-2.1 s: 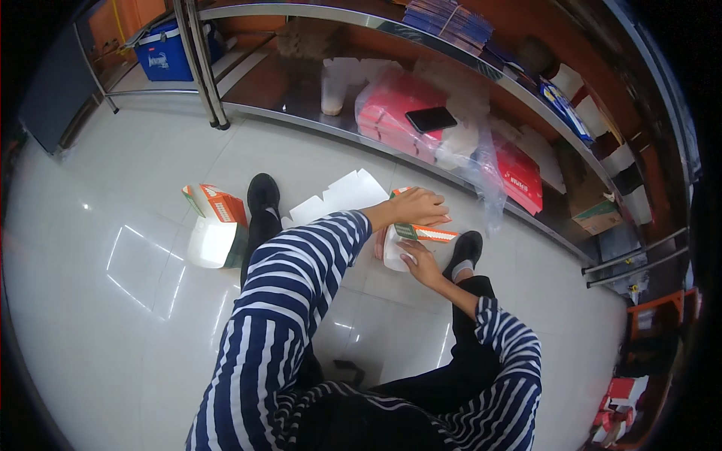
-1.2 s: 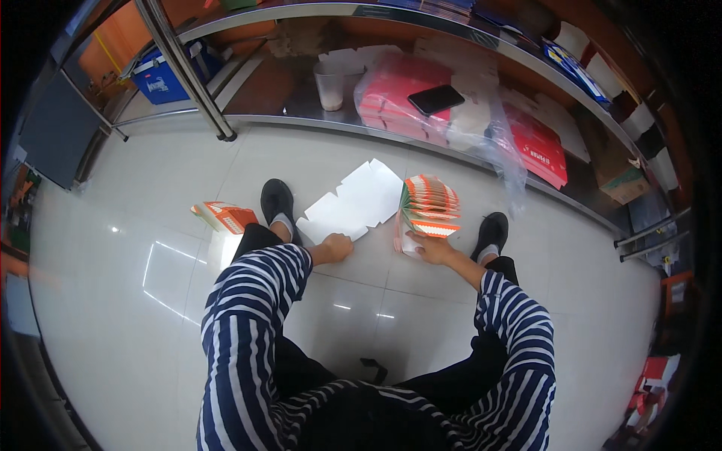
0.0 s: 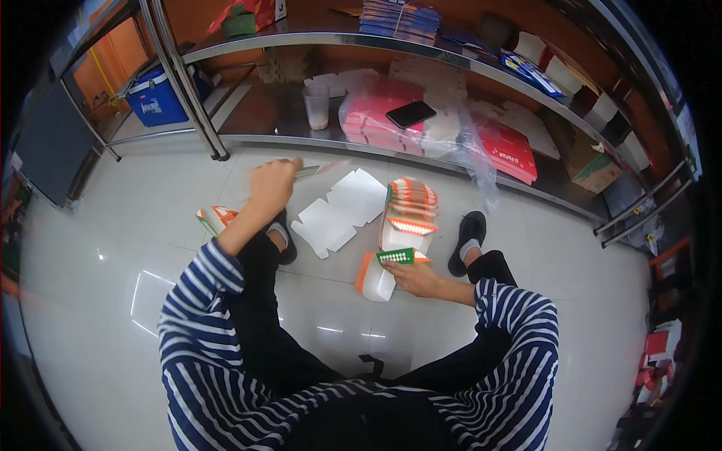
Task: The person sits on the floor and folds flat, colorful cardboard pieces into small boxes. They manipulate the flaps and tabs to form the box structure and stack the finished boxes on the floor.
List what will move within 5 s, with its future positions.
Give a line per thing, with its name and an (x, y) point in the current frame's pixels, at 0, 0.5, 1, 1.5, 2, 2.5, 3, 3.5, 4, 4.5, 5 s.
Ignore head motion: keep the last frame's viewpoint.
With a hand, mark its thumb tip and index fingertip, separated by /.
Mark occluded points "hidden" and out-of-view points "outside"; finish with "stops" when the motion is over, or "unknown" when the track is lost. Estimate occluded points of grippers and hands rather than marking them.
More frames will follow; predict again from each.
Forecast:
stack of folded orange-and-white boxes: (410, 214) (416, 221) (414, 221) (417, 208) (426, 208) (436, 210) (424, 207) (431, 199) (424, 199) (413, 193) (424, 174)
folded orange, green and white box: (386, 274) (396, 289) (425, 305) (389, 259) (382, 239) (381, 235) (399, 227) (411, 219) (415, 220) (416, 216) hidden
printed orange, green and white box blank: (341, 211) (341, 211) (341, 211) (341, 211) (341, 211) (341, 211) (341, 211) (341, 211) (341, 211) (350, 202) (329, 183)
left hand: (299, 187)/(304, 164) (423, 259)/(447, 239) (418, 255)/(436, 238) (399, 239)/(414, 221) (392, 226)/(404, 212) (400, 224)/(401, 215) (421, 201)/(427, 198) (411, 233)/(438, 208) (438, 189)/(442, 174) (341, 254)/(334, 242) (329, 179)/(327, 168)
right hand: (406, 283)/(401, 275) (375, 317)/(384, 302) (391, 323)/(391, 312) (383, 278)/(385, 273) (369, 253)/(373, 244) (360, 246)/(375, 232) (365, 242)/(376, 228) (387, 223)/(397, 222) (405, 220)/(413, 211) (413, 232)/(414, 227) (391, 219)/(391, 198)

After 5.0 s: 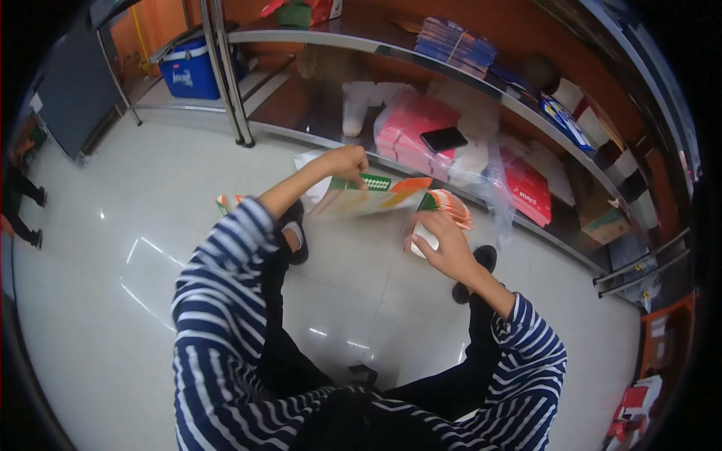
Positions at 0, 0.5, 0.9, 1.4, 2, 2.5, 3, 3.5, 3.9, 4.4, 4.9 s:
printed orange, green and white box blank: (370, 196) (417, 208) (454, 232) (459, 245) (469, 229) (463, 216) (469, 212) (444, 204) (458, 216) (427, 230) (400, 194)
left hand: (359, 189)/(359, 178) (394, 175)/(389, 155) (442, 192)/(441, 170) (452, 200)/(454, 194) (446, 252)/(463, 232) (430, 256)/(446, 241) (431, 252)/(447, 238) (424, 260)/(451, 230) (432, 206)/(431, 178) (447, 230)/(448, 213) (439, 251)/(449, 253)
right hand: (416, 241)/(420, 221) (452, 201)/(452, 192) (479, 226)/(485, 218) (477, 248)/(482, 240) (474, 254)/(478, 251) (459, 257)/(460, 252) (458, 254)/(458, 248) (439, 246)/(446, 238) (511, 248)/(503, 214) (474, 215)/(468, 208) (468, 249)/(466, 232)

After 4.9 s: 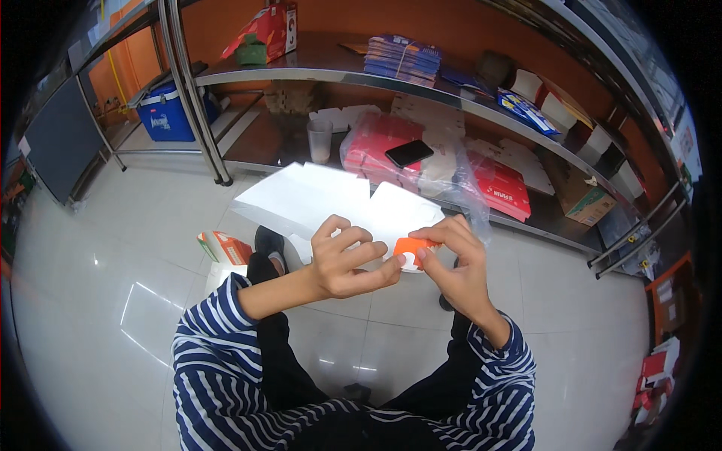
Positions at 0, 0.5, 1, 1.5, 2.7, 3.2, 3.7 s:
printed orange, green and white box blank: (344, 212) (356, 201) (364, 209) (396, 225) (425, 234) (434, 231) (409, 233)
left hand: (393, 261)/(399, 260) (387, 259)/(401, 258) (403, 265)/(400, 252) (354, 239)/(358, 213) (395, 261)/(399, 257) (389, 258)/(390, 250) (394, 265)/(404, 227)
right hand: (421, 254)/(415, 237) (420, 260)/(414, 248) (419, 271)/(414, 256) (463, 222)/(463, 220) (429, 260)/(417, 249) (403, 271)/(408, 255) (403, 265)/(407, 254)

